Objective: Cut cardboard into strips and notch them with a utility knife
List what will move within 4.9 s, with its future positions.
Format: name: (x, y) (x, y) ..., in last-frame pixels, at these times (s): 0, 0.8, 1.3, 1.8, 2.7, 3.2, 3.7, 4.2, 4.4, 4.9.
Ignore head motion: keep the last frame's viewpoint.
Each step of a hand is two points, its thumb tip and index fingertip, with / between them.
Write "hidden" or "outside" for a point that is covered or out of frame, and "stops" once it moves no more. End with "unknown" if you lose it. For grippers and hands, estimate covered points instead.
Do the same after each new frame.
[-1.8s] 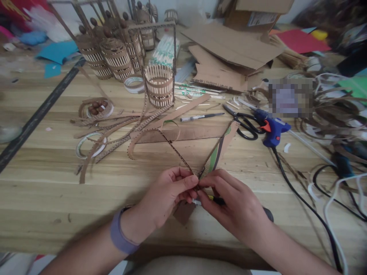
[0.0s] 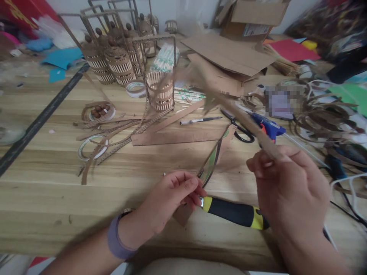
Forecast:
thin corrugated cardboard strip: hidden (187, 137) (196, 142) (194, 142) (197, 145) (193, 140) (195, 143) (192, 140) stops
left hand: (205, 179)/(201, 188) (198, 190)/(203, 195) (198, 195)/(200, 202) (198, 193)/(200, 199) (198, 195)/(199, 196) (196, 183)/(207, 186) (194, 185)/(203, 192) (196, 182)/(203, 194) (195, 185)/(200, 199) (198, 185)/(206, 188)

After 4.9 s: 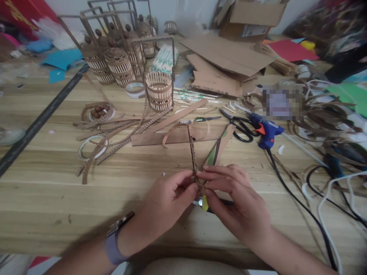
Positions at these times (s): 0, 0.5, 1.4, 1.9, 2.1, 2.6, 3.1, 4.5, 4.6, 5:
thin corrugated cardboard strip: (190, 139) (202, 142) (203, 143) (192, 136) (190, 135) (188, 136) (195, 140) (203, 153) (203, 153) (204, 160)
yellow and black utility knife: (221, 205) (221, 205) (221, 205) (217, 206) (212, 203) (223, 193) (225, 186) (209, 190) (209, 190) (217, 192)
left hand: (197, 184)/(204, 187) (195, 183)/(207, 185) (196, 182)/(209, 185) (188, 167)/(192, 177) (181, 160)/(185, 173) (177, 160)/(181, 173) (182, 168)/(179, 189) (188, 181)/(193, 195) (189, 181)/(195, 194) (187, 181)/(194, 192)
right hand: (208, 186)/(206, 191) (212, 185)/(211, 191) (210, 183)/(211, 188) (197, 216)/(202, 195) (205, 206)/(206, 202) (210, 195)/(209, 191) (214, 186)/(205, 167) (207, 194)/(191, 175) stops

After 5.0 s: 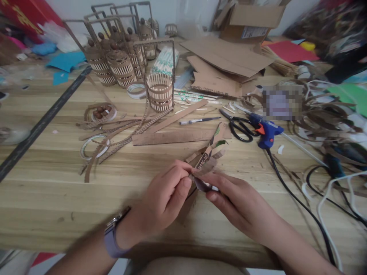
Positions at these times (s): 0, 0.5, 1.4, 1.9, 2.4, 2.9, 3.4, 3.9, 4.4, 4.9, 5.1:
thin corrugated cardboard strip: (203, 159) (201, 154) (200, 155) (201, 154) (199, 151) (199, 151) (199, 154) (196, 151) (197, 153) (198, 148) (201, 149)
yellow and black utility knife: (216, 189) (224, 192) (222, 192) (216, 185) (210, 212) (214, 211) stops
left hand: (187, 179)/(193, 189) (186, 178)/(191, 189) (190, 180)/(196, 191) (195, 179)/(198, 183) (189, 169)/(188, 183) (198, 189)/(204, 193) (198, 192)/(204, 197) (197, 184)/(200, 190) (193, 183)/(197, 196) stops
right hand: (206, 192)/(191, 175) (207, 192)/(193, 171) (207, 192)/(194, 177) (209, 187)/(195, 179) (198, 213)/(201, 209) (207, 190)/(201, 184) (209, 185)/(208, 192) (206, 187)/(201, 187) (207, 187)/(204, 191) (203, 190)/(199, 190) (203, 190)/(199, 192)

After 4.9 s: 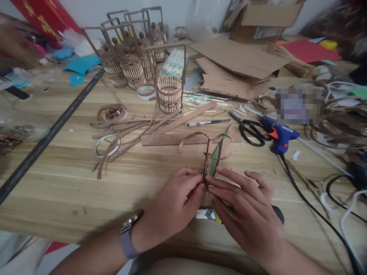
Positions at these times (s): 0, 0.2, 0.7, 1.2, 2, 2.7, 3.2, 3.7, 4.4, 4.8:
left hand: (202, 183)/(204, 198) (200, 184)/(203, 198) (203, 184)/(207, 190) (197, 182)/(204, 186) (199, 183)/(204, 189) (202, 183)/(207, 187) (198, 182)/(204, 189) (200, 181)/(203, 190) (202, 180)/(207, 186) (196, 180)/(203, 185)

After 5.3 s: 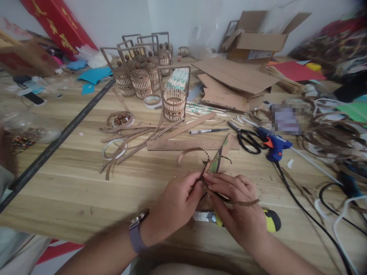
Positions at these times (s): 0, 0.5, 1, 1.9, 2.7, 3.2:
thin corrugated cardboard strip: (208, 157) (206, 156) (203, 157) (200, 162) (195, 156) (194, 157)
left hand: (201, 182)/(210, 182) (204, 181)/(210, 183) (204, 182)/(211, 186) (203, 183)/(207, 189) (197, 178)/(199, 186) (200, 179)/(199, 191)
right hand: (213, 189)/(208, 190) (213, 189)/(210, 189) (215, 187)/(211, 188) (217, 188)/(214, 190) (209, 183)/(204, 184) (212, 186)/(206, 185)

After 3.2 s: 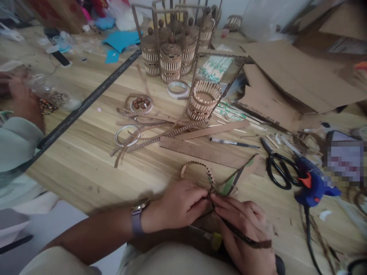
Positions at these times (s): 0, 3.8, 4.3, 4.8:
thin corrugated cardboard strip: (209, 174) (158, 109) stops
yellow and black utility knife: (220, 244) (220, 244) (225, 231) (218, 218)
wide cardboard strip with green print: (228, 186) (205, 180) (194, 175) (190, 178)
left hand: (208, 199)/(202, 209) (179, 171)/(182, 170) (162, 169)/(166, 167) (154, 161)/(162, 160)
right hand: (219, 213)/(214, 212) (225, 201)/(220, 192) (224, 220)/(214, 202) (217, 220)/(208, 213)

